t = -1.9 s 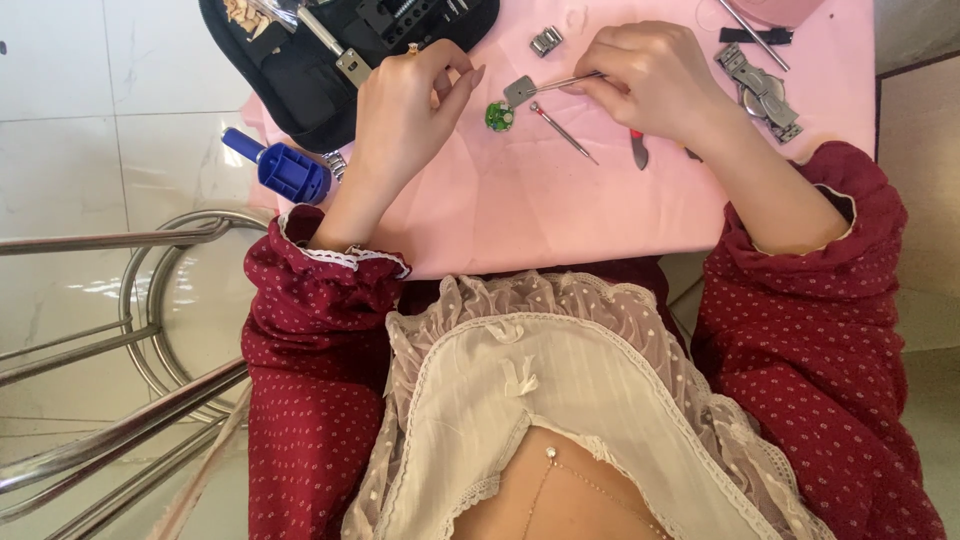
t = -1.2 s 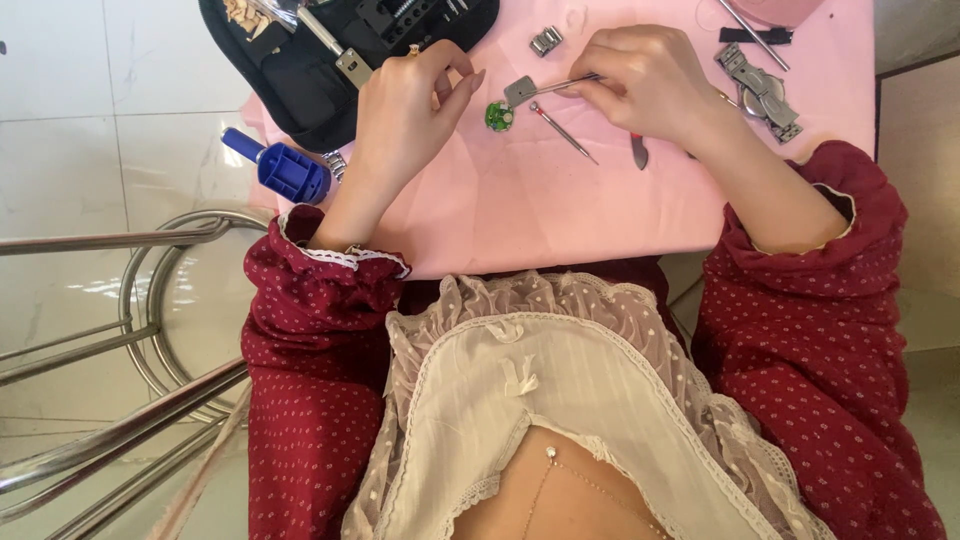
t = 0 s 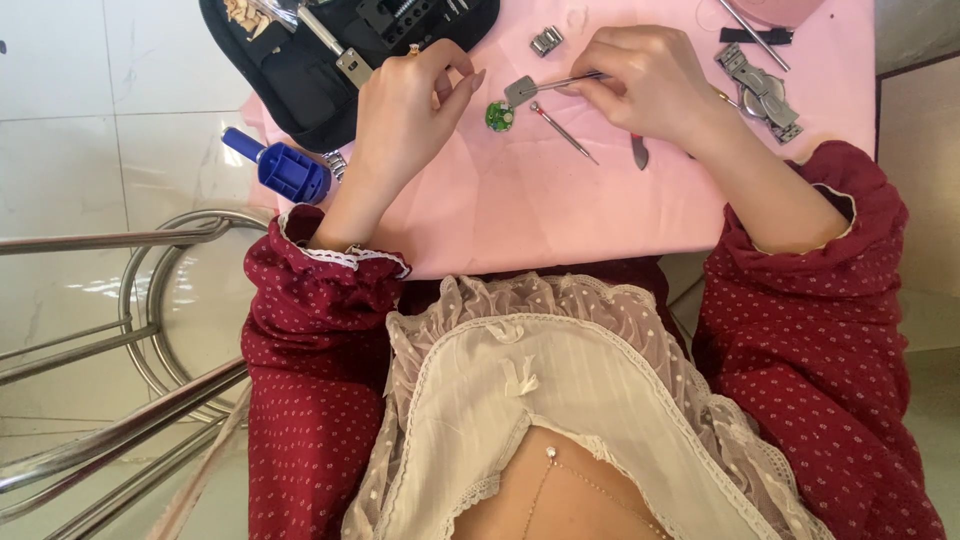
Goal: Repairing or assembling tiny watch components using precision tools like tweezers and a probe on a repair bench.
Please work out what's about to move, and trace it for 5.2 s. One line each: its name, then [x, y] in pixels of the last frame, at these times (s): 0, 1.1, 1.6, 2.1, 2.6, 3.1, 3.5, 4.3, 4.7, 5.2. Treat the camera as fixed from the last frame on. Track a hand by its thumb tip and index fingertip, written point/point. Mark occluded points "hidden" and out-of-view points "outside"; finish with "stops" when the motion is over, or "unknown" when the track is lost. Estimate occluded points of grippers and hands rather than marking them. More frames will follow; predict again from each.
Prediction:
metal tweezers: [574, 79] [576, 76] [576, 75] [576, 75] [577, 78] [576, 80] [576, 81] [552, 111] stops
left hand: [472, 76]/[462, 81] [472, 74]/[461, 81] [472, 74]/[460, 81] [470, 75]/[462, 80] [470, 75]/[462, 80] [469, 75]/[462, 80] [468, 75]/[461, 78] [475, 83]/[462, 84] [476, 99]/[462, 85] [480, 103]/[461, 87]
right hand: [570, 77]/[578, 77] [566, 75]/[577, 72] [562, 75]/[576, 72] [566, 74]/[576, 72] [573, 78]/[581, 77] [571, 80]/[580, 78] [574, 79]/[578, 80] [565, 101]/[566, 101] stops

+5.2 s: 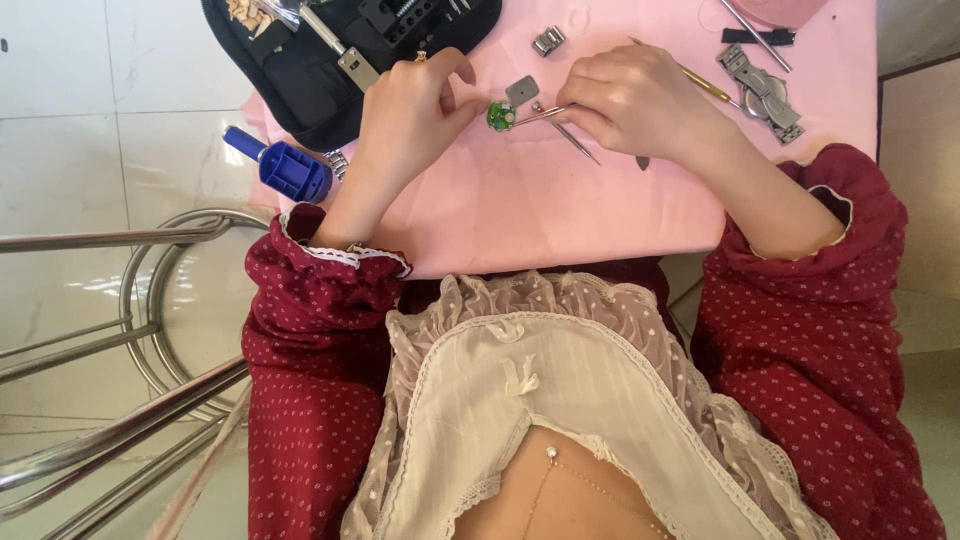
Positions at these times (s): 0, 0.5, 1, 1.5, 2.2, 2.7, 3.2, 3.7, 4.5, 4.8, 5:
metal tweezers: [549, 112] [532, 116] [525, 116] [521, 116] [520, 117] [519, 118] [519, 118] [518, 113] [515, 105] stops
right hand: [563, 100]/[568, 102] [574, 80]/[578, 101] [560, 81]/[565, 100] [556, 80]/[561, 102] [557, 78]/[561, 104] [558, 80]/[559, 105] [556, 79]/[559, 104] [546, 78]/[554, 112] [561, 62]/[567, 92] stops

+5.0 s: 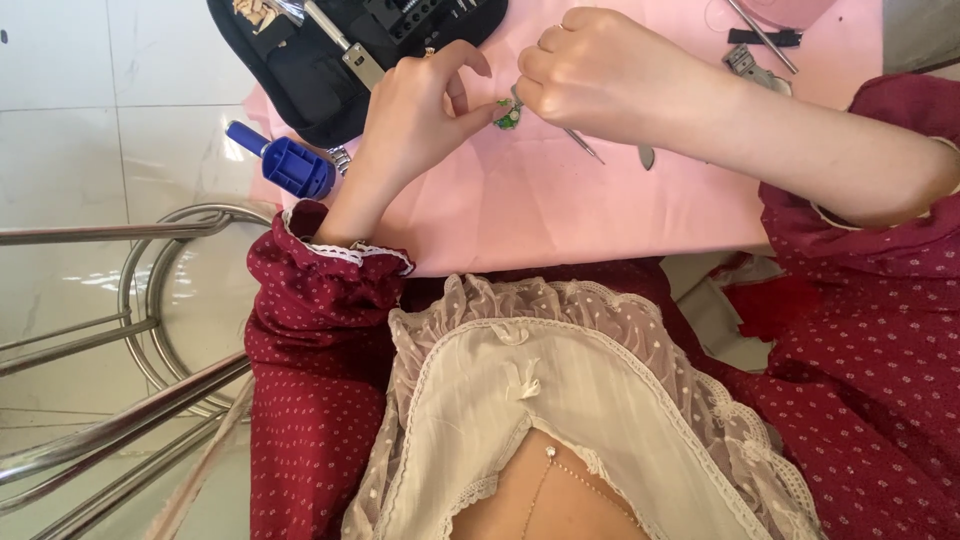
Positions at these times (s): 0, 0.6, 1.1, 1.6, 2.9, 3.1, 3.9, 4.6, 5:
metal tweezers: [518, 104] hidden hidden hidden hidden hidden [541, 99] [596, 54] [597, 49]
left hand: [502, 110]/[478, 80] [501, 111]/[480, 81] [487, 104]/[473, 78] [484, 109]/[472, 79] [482, 110]/[474, 80] [482, 111]/[474, 80] [488, 110]/[475, 81] [483, 68]/[464, 88] [482, 61]/[462, 87]
right hand: [561, 62]/[570, 95] [555, 64]/[566, 96] [560, 67]/[568, 99] [560, 80]/[565, 105] [563, 82]/[562, 107] [564, 81]/[563, 107] [586, 67]/[590, 86] [591, 82]/[610, 59] [585, 72]/[605, 50]

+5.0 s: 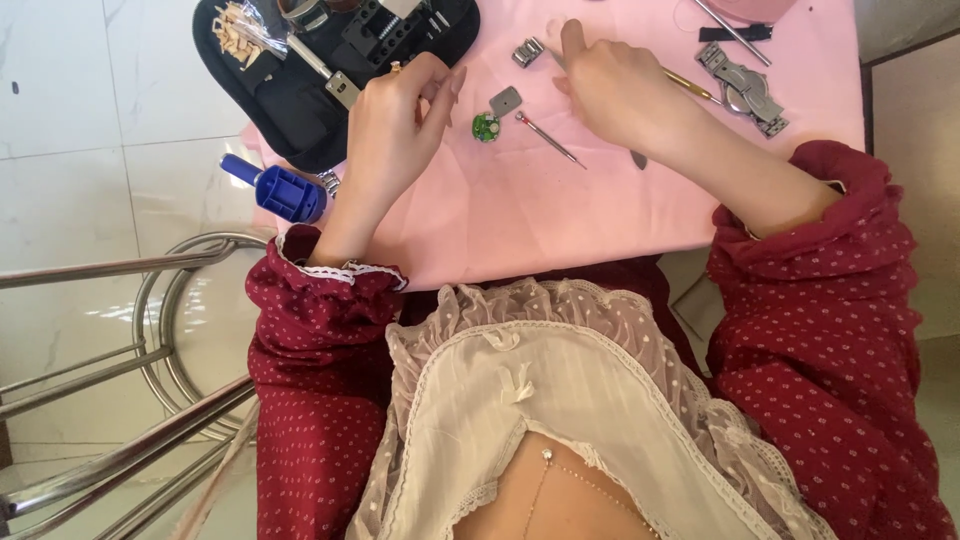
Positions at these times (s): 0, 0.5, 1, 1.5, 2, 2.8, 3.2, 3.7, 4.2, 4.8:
small precision screwdriver: [550, 139] [550, 139] [542, 133] [539, 94] [540, 97] [533, 89] [507, 107] [507, 107] [506, 108] [499, 113]
left hand: [456, 77]/[439, 103] [457, 89]/[438, 103] [463, 125]/[471, 107] [476, 156]/[468, 103] [475, 150]/[477, 108] [473, 143]/[475, 119] stops
right hand: [563, 79]/[581, 56] [554, 84]/[589, 75] [556, 136]/[542, 129] [552, 100]/[531, 96] [522, 110]/[534, 105] [518, 104]/[525, 107] [495, 116]/[494, 118] [494, 119]/[496, 119] [495, 119]/[496, 118] [485, 127]/[497, 125]

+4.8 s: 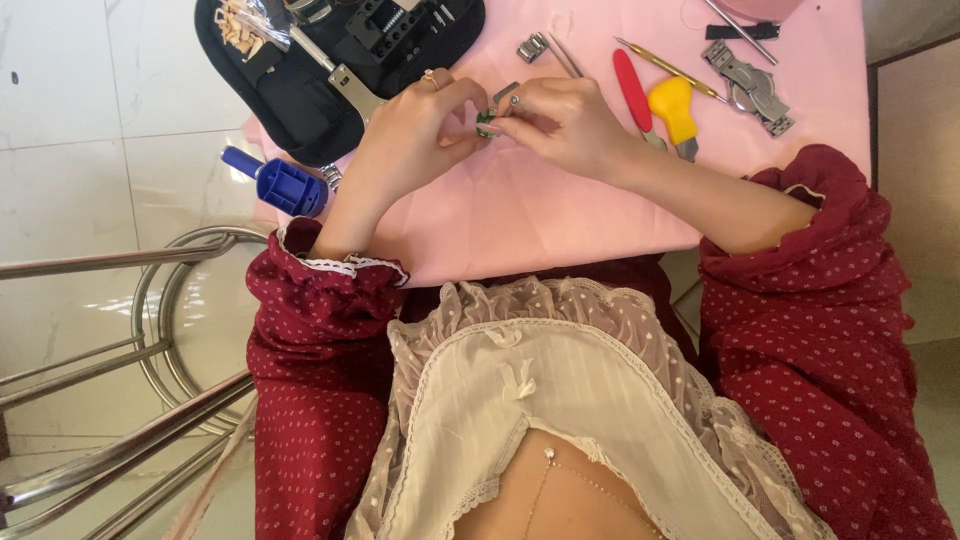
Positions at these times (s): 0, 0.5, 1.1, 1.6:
right hand: [489, 125]/[501, 123] [481, 122]/[533, 128] [492, 124]/[518, 122] [485, 125]/[497, 111]

